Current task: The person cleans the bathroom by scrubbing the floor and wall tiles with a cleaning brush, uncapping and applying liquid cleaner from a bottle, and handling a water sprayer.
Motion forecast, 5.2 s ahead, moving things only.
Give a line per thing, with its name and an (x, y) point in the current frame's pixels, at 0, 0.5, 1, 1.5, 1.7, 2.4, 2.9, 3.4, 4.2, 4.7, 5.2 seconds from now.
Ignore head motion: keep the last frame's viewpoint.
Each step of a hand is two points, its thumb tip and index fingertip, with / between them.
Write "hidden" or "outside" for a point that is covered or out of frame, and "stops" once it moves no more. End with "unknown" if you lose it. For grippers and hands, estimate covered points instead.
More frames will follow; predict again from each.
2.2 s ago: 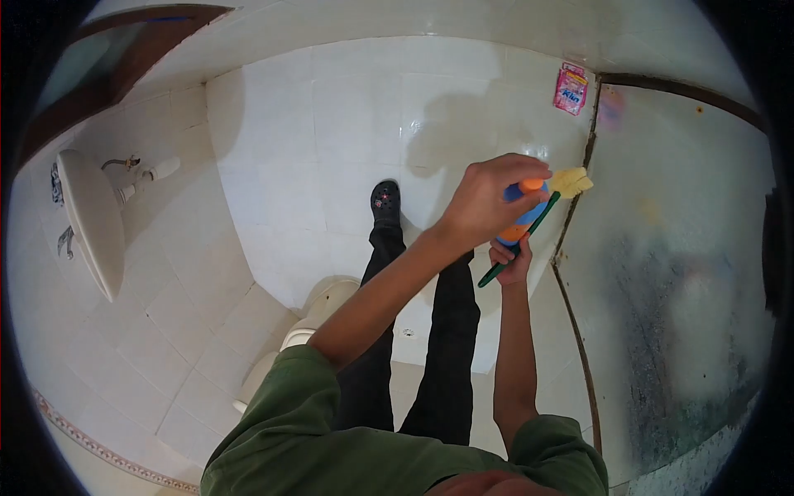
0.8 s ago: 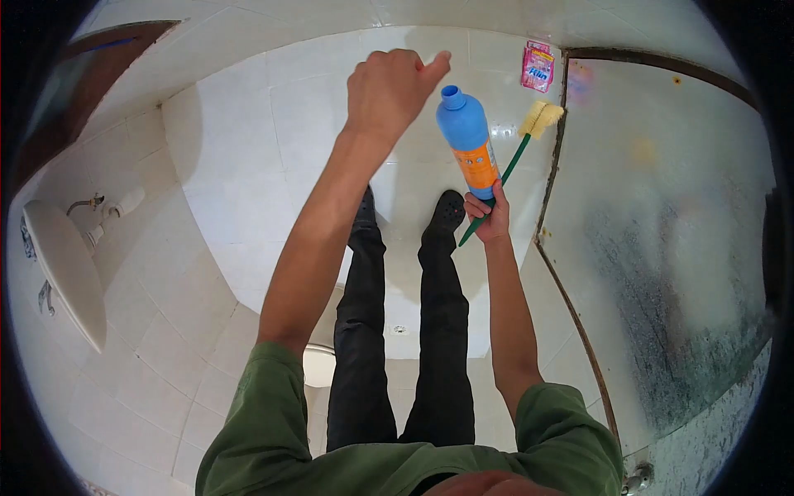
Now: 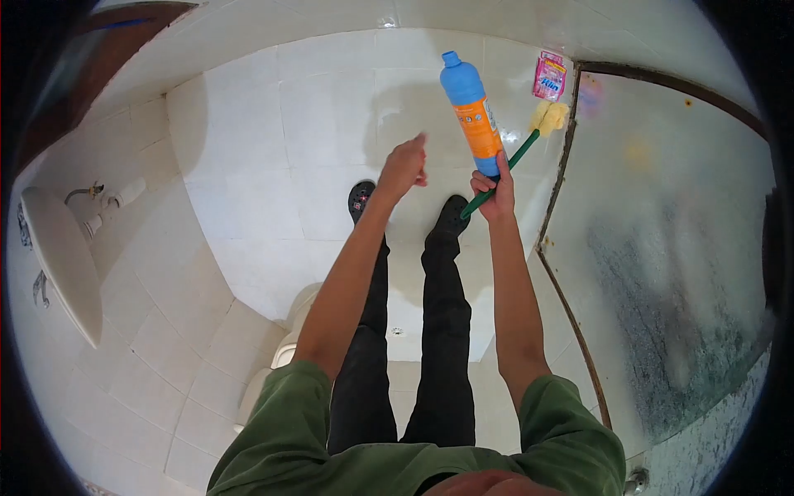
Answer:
blue cleaner bottle with orange label: (473, 114) (465, 107) (462, 105) (461, 107) (459, 108) (457, 111) (455, 113) (453, 124) (332, 184) (331, 173) (353, 147)
orange bottle cap: hidden (442, 114) (439, 112) (440, 112) (439, 114) (439, 118) (439, 122) (431, 123) (324, 199) (324, 187) (342, 155)
green-handled brush with yellow head: (519, 153) (520, 144) (519, 142) (517, 141) (516, 142) (514, 142) (513, 145) (507, 142) (464, 94) (465, 79) (421, 103)
left hand: (429, 137)/(426, 155) (475, 104)/(452, 117) (470, 100)/(449, 115) (471, 102)/(447, 116) (469, 103)/(446, 117) (468, 108)/(445, 119) (469, 112)/(445, 121) (465, 126)/(431, 119) (358, 187)/(323, 180) (353, 177)/(323, 172) (361, 151)/(346, 142)
right hand: (502, 154)/(497, 150) (502, 144)/(493, 143) (499, 141)/(494, 140) (497, 140)/(492, 141) (496, 141)/(491, 142) (493, 143)/(489, 145) (492, 144)/(489, 146) (479, 163)/(484, 158) (461, 114)/(460, 113) (460, 106)/(460, 106) (442, 129)/(444, 120)

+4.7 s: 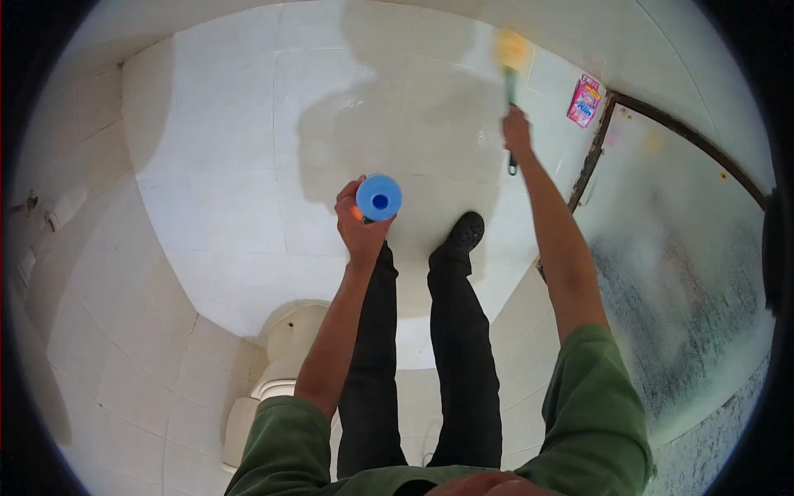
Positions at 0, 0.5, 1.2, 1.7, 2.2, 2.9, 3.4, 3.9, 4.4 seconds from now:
blue cleaner bottle with orange label: (378, 198) (391, 156) (390, 172) (390, 172) (399, 169) (402, 174) (395, 172) (386, 164) (373, 173)
orange bottle cap: (357, 213) (369, 163) (324, 191) (389, 200) (390, 186) (397, 197) (392, 187) (380, 179) (364, 189)
green-handled brush with yellow head: (511, 89) (463, 108) (478, 113) (488, 131) (557, 114) (507, 184) (520, 121) (526, 95) (419, 85)
left hand: (398, 201)/(359, 192) (393, 160)/(378, 147) (325, 193)/(319, 183) (399, 199)/(395, 189) (398, 185)/(396, 169) (411, 195)/(393, 180) (383, 196)/(373, 182) (391, 182)/(372, 172) (372, 189)/(359, 175)
right hand: (501, 118)/(499, 117) (486, 143)/(486, 132) (509, 147)/(507, 137) (516, 163)/(516, 148) (550, 152)/(550, 147) (524, 210)/(526, 196) (534, 153)/(533, 144) (528, 129)/(528, 121) (459, 102)/(458, 92)

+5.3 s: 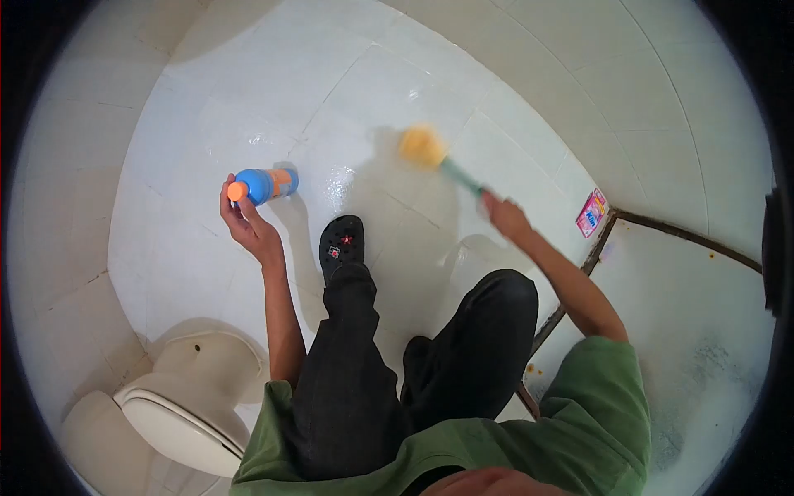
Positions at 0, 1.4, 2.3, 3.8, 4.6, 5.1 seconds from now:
blue cleaner bottle with orange label: (266, 185) (262, 187) (263, 186) (248, 177) stops
orange bottle cap: (237, 191) (241, 206) (269, 211) (279, 220) (296, 217) (279, 220)
green-handled brush with yellow head: (455, 171) (455, 99) (432, 48) outside (324, 61) (398, 50)
left hand: (247, 194)/(227, 184) (295, 184)/(276, 180) (297, 184)/(267, 175) (292, 182)/(258, 177) (283, 189)/(262, 180) (296, 184)/(262, 177)
right hand: (492, 191)/(491, 184) (476, 131)/(480, 132) (459, 70)/(463, 74) (366, 14)/(377, 19) (355, 49)/(360, 48) (418, 73)/(423, 75)

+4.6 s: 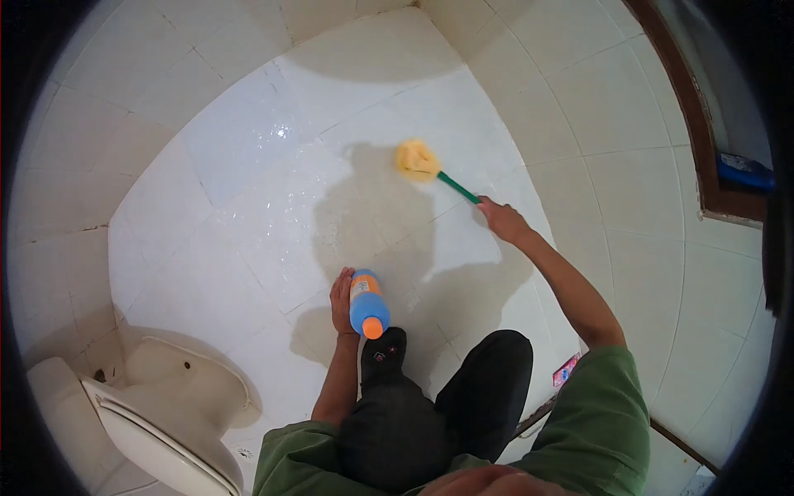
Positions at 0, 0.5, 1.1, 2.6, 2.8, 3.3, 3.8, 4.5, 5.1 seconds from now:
blue cleaner bottle with orange label: (367, 301) (381, 307) (394, 312) (527, 340) (534, 346) (517, 328) (536, 395) stops
orange bottle cap: (372, 327) (359, 324) (337, 312) (543, 307) (547, 319) (535, 315) hidden hidden hidden
green-handled brush with yellow head: (450, 182) (514, 213) (466, 306) (514, 428) (477, 446) (519, 426) (427, 473) (390, 449) (353, 490)
left hand: (364, 290)/(352, 276) (380, 293)/(355, 275) (385, 295)/(364, 276) (491, 329)/(508, 307) (498, 337)/(513, 314) (498, 324)/(493, 304) (547, 394)/(543, 382) (568, 373)/(561, 357) (577, 371)/(565, 358)
right hand: (486, 196)/(485, 190) (520, 248)/(518, 244) (500, 317)/(496, 308) (492, 446)/(486, 441) (453, 462)/(454, 457) (494, 445)/(492, 441) (415, 477)/(404, 477) (367, 456)/(360, 453) (346, 479)/(338, 476)

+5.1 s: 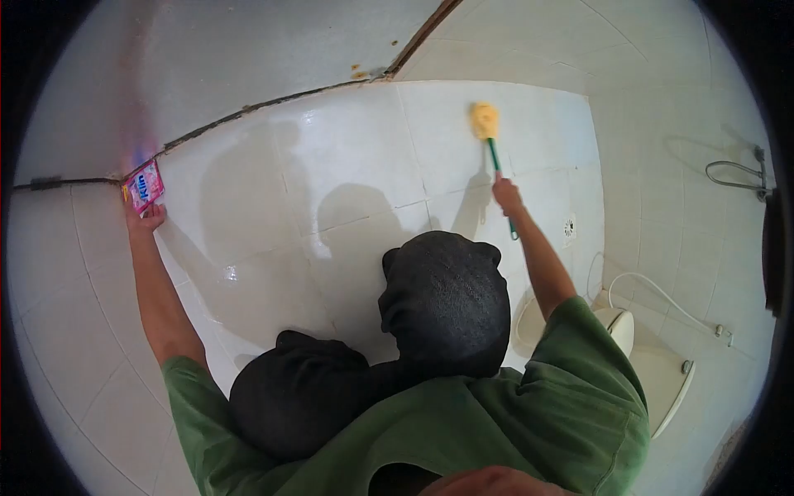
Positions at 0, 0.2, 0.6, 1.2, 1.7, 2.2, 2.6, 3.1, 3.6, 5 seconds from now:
green-handled brush with yellow head: (494, 154) (410, 168) (408, 137) (233, 224) (192, 186) (229, 128) (199, 157) (294, 127) (269, 146) (381, 252)
pink detergent sachets: (143, 187) (143, 186) (144, 213) (285, 273) (283, 262) (266, 267) (244, 271) (233, 310) (265, 314) (254, 301)
left hand: (129, 190)/(145, 203) (136, 188)/(143, 191) (142, 223)/(144, 211) (281, 282)/(279, 263) (277, 277)/(278, 257) (260, 284)/(257, 261) (240, 288)/(235, 262) (229, 324)/(223, 292) (246, 327)/(254, 290) (248, 317)/(244, 300)
right hand: (486, 187)/(489, 190) (440, 192)/(448, 197) (422, 167)/(431, 176) (277, 193)/(258, 188) (234, 159)/(216, 157) (278, 142)/(261, 132) (246, 154)/(231, 149) (340, 140)/(325, 123) (318, 188)/(309, 174) (445, 244)/(441, 227)

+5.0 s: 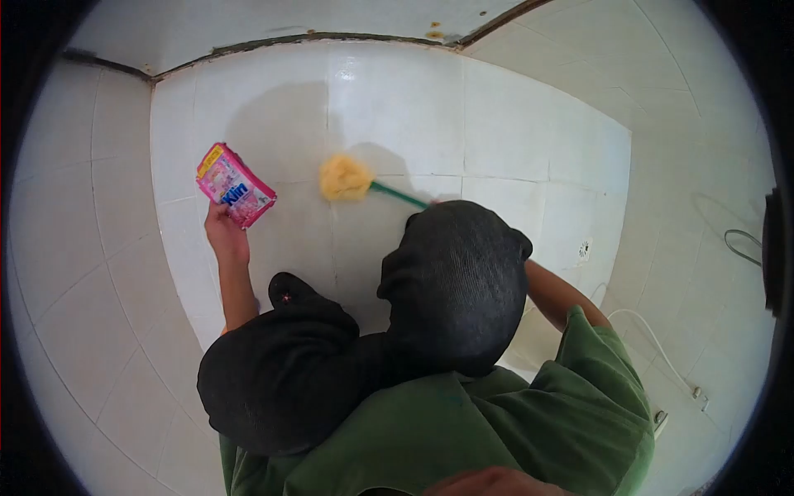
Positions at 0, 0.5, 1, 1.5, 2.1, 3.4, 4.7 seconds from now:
blue cleaner bottle with orange label: (234, 319) (234, 319) (234, 319) (234, 319) (234, 319) (234, 319) (222, 267)
green-handled brush with yellow head: (387, 191) (505, 165) (539, 225) (561, 262) (555, 287) (517, 324) (581, 258)
pink detergent sachets: (236, 186) (214, 190) (200, 138) (199, 143) (178, 164) stops
left hand: (223, 203)/(226, 185) (213, 200)/(217, 189) (190, 156)/(193, 149) (186, 158)/(188, 149) (163, 168)/(145, 182) (261, 321)/(226, 312) (257, 239)/(266, 254)
right hand: (458, 201)/(458, 184) (518, 220)/(520, 206) (531, 270)/(533, 267) (547, 288)/(546, 286) (533, 316)/(537, 313) (500, 361)/(502, 366) (563, 263)/(557, 268)

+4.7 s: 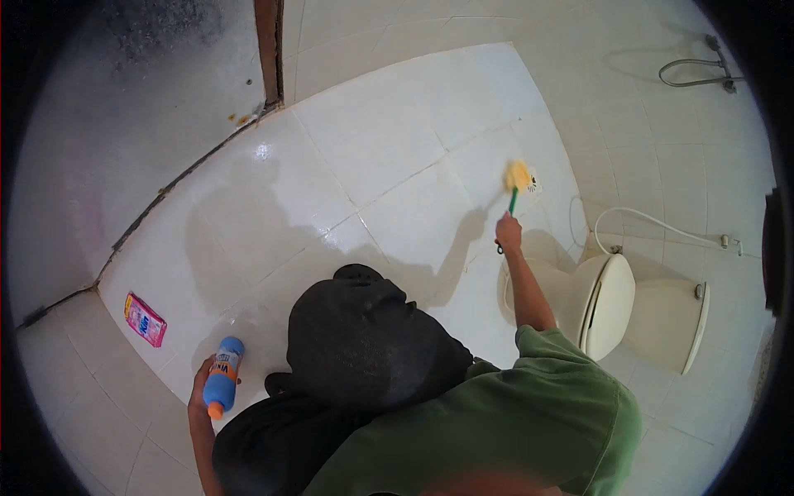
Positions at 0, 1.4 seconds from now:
orange bottle cap: (215, 410) (227, 372)
green-handled brush with yellow head: (514, 198) (216, 300)
left hand: (210, 352)/(226, 358) (241, 370)/(203, 358)
right hand: (498, 215)/(496, 223) (264, 288)/(266, 273)

